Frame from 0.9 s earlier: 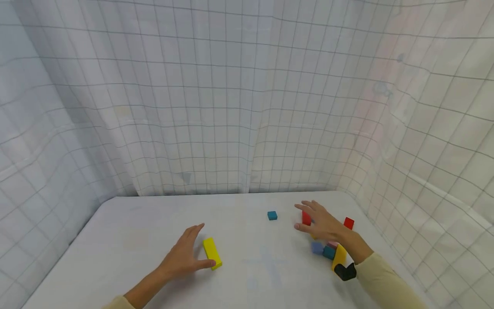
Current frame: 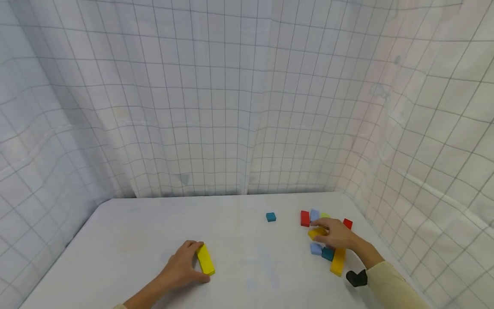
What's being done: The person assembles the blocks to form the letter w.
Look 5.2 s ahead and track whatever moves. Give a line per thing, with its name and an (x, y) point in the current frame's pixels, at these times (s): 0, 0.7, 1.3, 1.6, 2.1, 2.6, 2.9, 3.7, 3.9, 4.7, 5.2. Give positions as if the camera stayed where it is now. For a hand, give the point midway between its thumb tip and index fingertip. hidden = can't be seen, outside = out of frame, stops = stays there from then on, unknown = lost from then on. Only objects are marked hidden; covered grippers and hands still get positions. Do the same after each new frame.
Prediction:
short golden yellow block: (317, 232) (312, 228) (271, 213) (247, 214) (215, 227) (205, 237) (206, 236) (201, 237) (202, 237) (197, 238) (195, 237)
right hand: (303, 232) (301, 230) (261, 216) (237, 217) (205, 231) (196, 240) (198, 232) (195, 233) (196, 231) (192, 235) (191, 235)

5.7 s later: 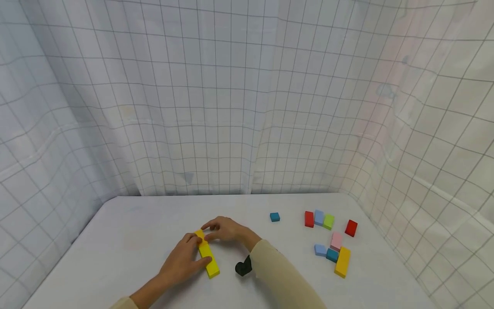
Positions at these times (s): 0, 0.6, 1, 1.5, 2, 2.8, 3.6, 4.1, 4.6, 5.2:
small teal square block: (275, 216) (275, 216) (275, 216) (275, 216) (275, 217) (268, 223) (247, 240) (236, 257) (227, 271) (223, 277)
right hand: (196, 234) (227, 217) (254, 212) (267, 214) (269, 217) (261, 223) (242, 240) (230, 256) (222, 270) (218, 277)

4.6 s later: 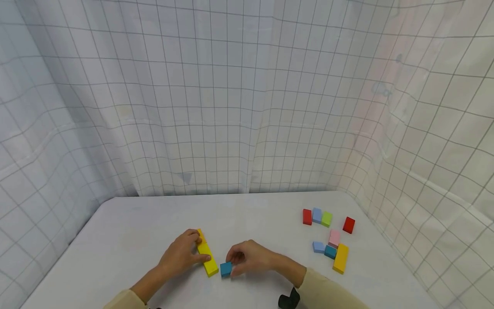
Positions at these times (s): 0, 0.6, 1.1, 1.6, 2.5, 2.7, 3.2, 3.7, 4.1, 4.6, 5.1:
red rectangular block: (307, 216) (307, 216) (307, 216) (307, 216) (307, 216) (307, 216) (307, 216) (307, 216) (307, 215) (301, 215) (288, 220)
right hand: (221, 268) (217, 276) (218, 276) (218, 275) (232, 258) (241, 252) (267, 228) (289, 213) (295, 215) (290, 215) (277, 220)

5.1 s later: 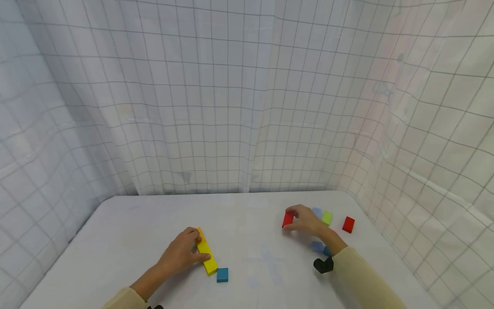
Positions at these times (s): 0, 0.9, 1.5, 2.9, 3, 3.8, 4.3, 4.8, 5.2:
red rectangular block: (288, 220) (252, 241) (236, 253) (235, 259) stops
right hand: (277, 220) (241, 242) (225, 254) (229, 255) (228, 255) (234, 251) (254, 239) (272, 226) (279, 222)

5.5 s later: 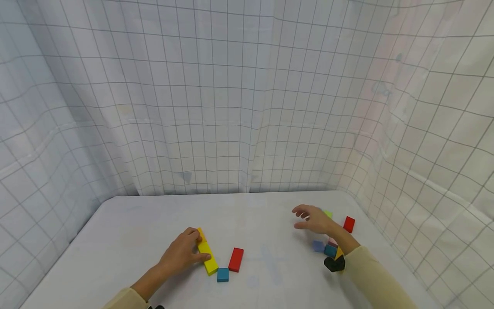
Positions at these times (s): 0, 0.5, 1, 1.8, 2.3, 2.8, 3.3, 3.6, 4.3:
light blue rectangular block: hidden hidden (317, 213) (312, 213) (296, 216) (278, 221) (260, 229) (252, 234) (242, 239)
right hand: (286, 218) (299, 210) (307, 212) (302, 212) (286, 215) (268, 221) (250, 228) (241, 233) (232, 238)

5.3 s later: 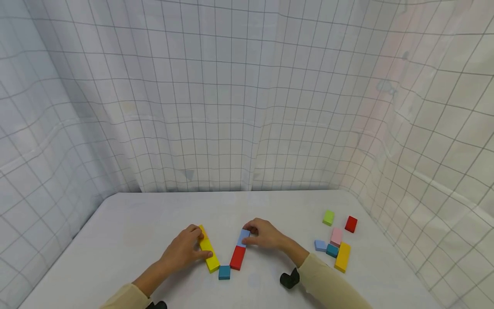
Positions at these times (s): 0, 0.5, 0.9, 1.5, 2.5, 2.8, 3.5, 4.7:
small light blue square block: (320, 245) (320, 245) (320, 245) (320, 245) (312, 239) (300, 231) (273, 229) (253, 227)
left hand: (200, 248) (201, 245) (221, 240) (235, 247) stops
right hand: (235, 236) (238, 232) (261, 223) (296, 232) (298, 241) (288, 232) (263, 230) (243, 228)

